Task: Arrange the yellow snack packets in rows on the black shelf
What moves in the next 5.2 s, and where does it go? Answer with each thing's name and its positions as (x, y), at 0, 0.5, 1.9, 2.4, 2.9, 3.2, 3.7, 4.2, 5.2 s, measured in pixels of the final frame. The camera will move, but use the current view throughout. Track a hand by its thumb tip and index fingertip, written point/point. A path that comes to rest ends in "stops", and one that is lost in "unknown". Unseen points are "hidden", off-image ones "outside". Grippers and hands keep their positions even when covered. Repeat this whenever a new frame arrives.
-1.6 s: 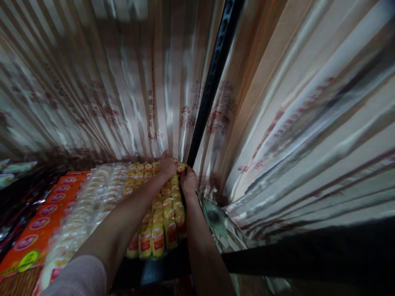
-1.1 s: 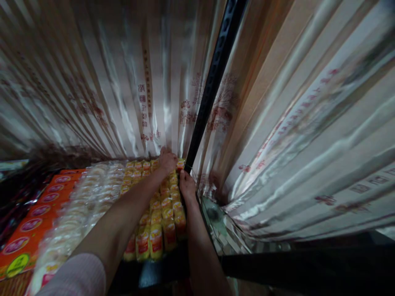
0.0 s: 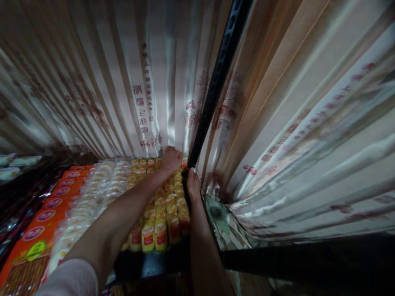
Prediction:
yellow snack packet: hidden hidden hidden hidden outside outside outside (162, 251) (190, 167)
left hand: (179, 156)/(182, 156) (180, 174)/(185, 173) outside outside outside outside outside (159, 284)/(156, 285) (188, 174)/(191, 171)
right hand: (192, 168)/(184, 171) (188, 177)/(184, 174) unknown

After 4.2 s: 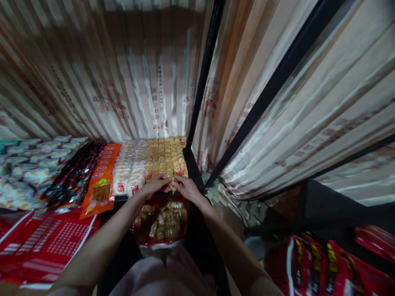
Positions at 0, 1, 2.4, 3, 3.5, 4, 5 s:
yellow snack packet: (173, 184) (189, 143) (185, 145) stops
left hand: (174, 179)/(172, 182) (188, 144)/(189, 143) (183, 140)/(181, 138) (183, 139)/(182, 139) (185, 145)/(185, 145) (181, 160)/(183, 161) unknown
right hand: (173, 183)/(169, 180) (192, 145)/(191, 143) (187, 148)/(186, 145) (188, 149)/(186, 146) (189, 148)/(187, 145) (184, 159)/(181, 157) (141, 210)/(143, 208)

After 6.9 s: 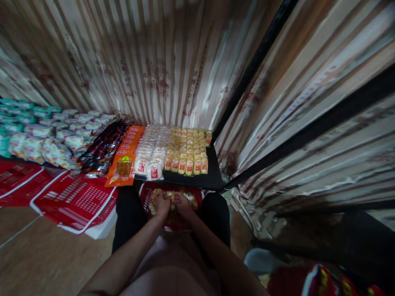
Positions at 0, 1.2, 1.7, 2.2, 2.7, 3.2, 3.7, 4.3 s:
yellow snack packet: (171, 199) (214, 147) (215, 141) (212, 142) (211, 140) stops
left hand: (167, 198)/(168, 196) (215, 148)/(215, 142) (216, 139)/(215, 141) (213, 140)/(214, 141) (211, 137)/(212, 136) (212, 137)/(212, 138) (215, 151)/(215, 151) (195, 180)/(198, 181)
right hand: (173, 201)/(170, 196) (220, 153)/(219, 146) (219, 147)/(220, 140) (215, 147)/(213, 141) (212, 148)/(212, 143) (214, 148)/(213, 144) (215, 152)/(213, 147) (198, 181)/(193, 178)

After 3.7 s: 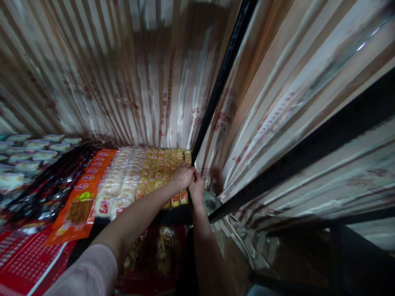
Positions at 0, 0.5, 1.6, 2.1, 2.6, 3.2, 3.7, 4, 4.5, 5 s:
yellow snack packet: hidden hidden hidden hidden (136, 249) (145, 240) (166, 223) (176, 207) (192, 174) (192, 165)
left hand: (192, 175)/(192, 174) (167, 219)/(171, 219) unknown
right hand: (192, 176)/(190, 169) (171, 221)/(167, 214) unknown

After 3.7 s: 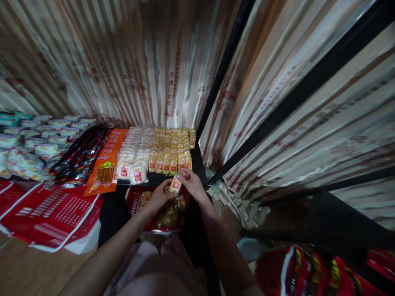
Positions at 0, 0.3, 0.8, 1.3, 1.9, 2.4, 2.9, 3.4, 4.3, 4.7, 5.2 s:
yellow snack packet: (176, 184) (184, 173) (197, 148) (198, 142) (195, 143) (194, 145) (195, 141) (193, 144) stops
left hand: (178, 193)/(176, 182) (185, 175)/(183, 173) (196, 148)/(196, 149) (197, 141)/(201, 138) (195, 141)/(196, 142) (194, 139)/(195, 139) (195, 139)/(196, 140) (199, 150)/(199, 152) (148, 215)/(151, 211) unknown
right hand: (177, 176)/(178, 171) (184, 166)/(186, 160) (199, 152)/(200, 148) (201, 147)/(201, 142) (198, 146)/(197, 144) (198, 145)/(194, 144) (199, 145)/(198, 145) (201, 150)/(196, 149) (150, 215)/(147, 217) unknown

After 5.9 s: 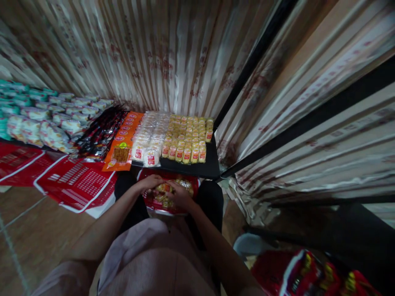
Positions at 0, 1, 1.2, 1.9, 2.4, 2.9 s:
yellow snack packet: (165, 188) (209, 140) (216, 135) (214, 136) stops
left hand: (168, 181)/(165, 186) (208, 140)/(209, 134) (215, 134)/(218, 129) (214, 137)/(214, 134) (211, 135)/(210, 134) (212, 133)/(212, 134)
right hand: (168, 193)/(164, 182) (209, 146)/(213, 142) (216, 141)/(221, 136) (217, 143)/(218, 137) (214, 140)/(215, 137) (214, 141)/(216, 138)

